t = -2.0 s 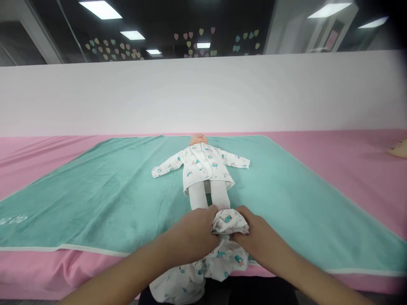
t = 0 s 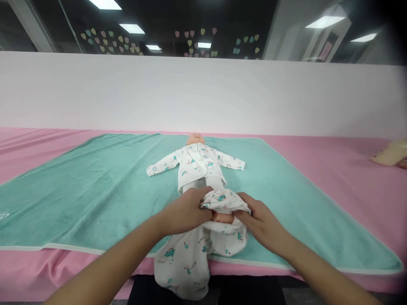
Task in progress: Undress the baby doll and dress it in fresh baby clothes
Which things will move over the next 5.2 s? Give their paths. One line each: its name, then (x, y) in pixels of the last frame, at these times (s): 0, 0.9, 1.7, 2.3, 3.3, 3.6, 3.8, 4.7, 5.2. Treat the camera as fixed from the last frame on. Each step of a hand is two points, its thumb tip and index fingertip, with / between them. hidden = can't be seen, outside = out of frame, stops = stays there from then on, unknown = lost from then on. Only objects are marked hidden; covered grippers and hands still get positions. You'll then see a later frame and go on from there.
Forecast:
white printed baby pants: (200, 237) (199, 228) (193, 215) (200, 212) (193, 212) (195, 212) (190, 212) (193, 214) (206, 211)
left hand: (209, 213)/(216, 211) (211, 186)/(207, 188) (193, 188)/(197, 185) (192, 179)/(187, 180) (193, 177)/(191, 184) (202, 189)/(206, 192) (192, 178)/(201, 184) (197, 182)/(198, 186) (204, 202)/(208, 182)
right hand: (237, 209)/(229, 208) (237, 195)/(239, 195) (199, 189)/(206, 192) (198, 203)/(199, 201) (194, 189)/(194, 187) (200, 182)/(205, 183) (197, 199)/(195, 190) (199, 206)/(192, 185) (205, 192)/(201, 185)

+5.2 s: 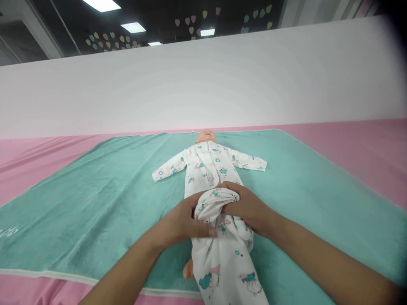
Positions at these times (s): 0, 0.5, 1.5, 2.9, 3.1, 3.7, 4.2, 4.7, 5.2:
white printed baby pants: (224, 241) (225, 240) (227, 240) (220, 231) (222, 234) (213, 231) (221, 227) stops
left hand: (220, 230)/(223, 197) (218, 216)/(220, 196) (221, 231)/(222, 206) (214, 205)/(210, 197) (219, 217)/(219, 206) (211, 213)/(216, 196) (218, 221)/(219, 197) (210, 212)/(201, 207) (215, 233)/(223, 201)
right hand: (220, 210)/(214, 200) (219, 200)/(218, 196) (218, 208)/(218, 201) (218, 204)/(215, 198) (216, 200)/(215, 198) (215, 219)/(205, 205) (220, 209)/(216, 200) (223, 218)/(212, 204) (234, 216)/(221, 203)

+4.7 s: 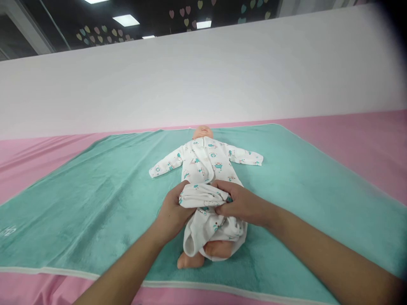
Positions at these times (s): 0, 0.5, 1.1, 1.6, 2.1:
left hand: (205, 206)/(195, 201) (208, 226)/(217, 195) (208, 213)/(215, 194) (200, 211)/(209, 192) (200, 223)/(204, 205)
right hand: (218, 212)/(207, 199) (228, 210)/(216, 198) (217, 207)/(208, 193) (214, 222)/(198, 197) (212, 208)/(204, 199)

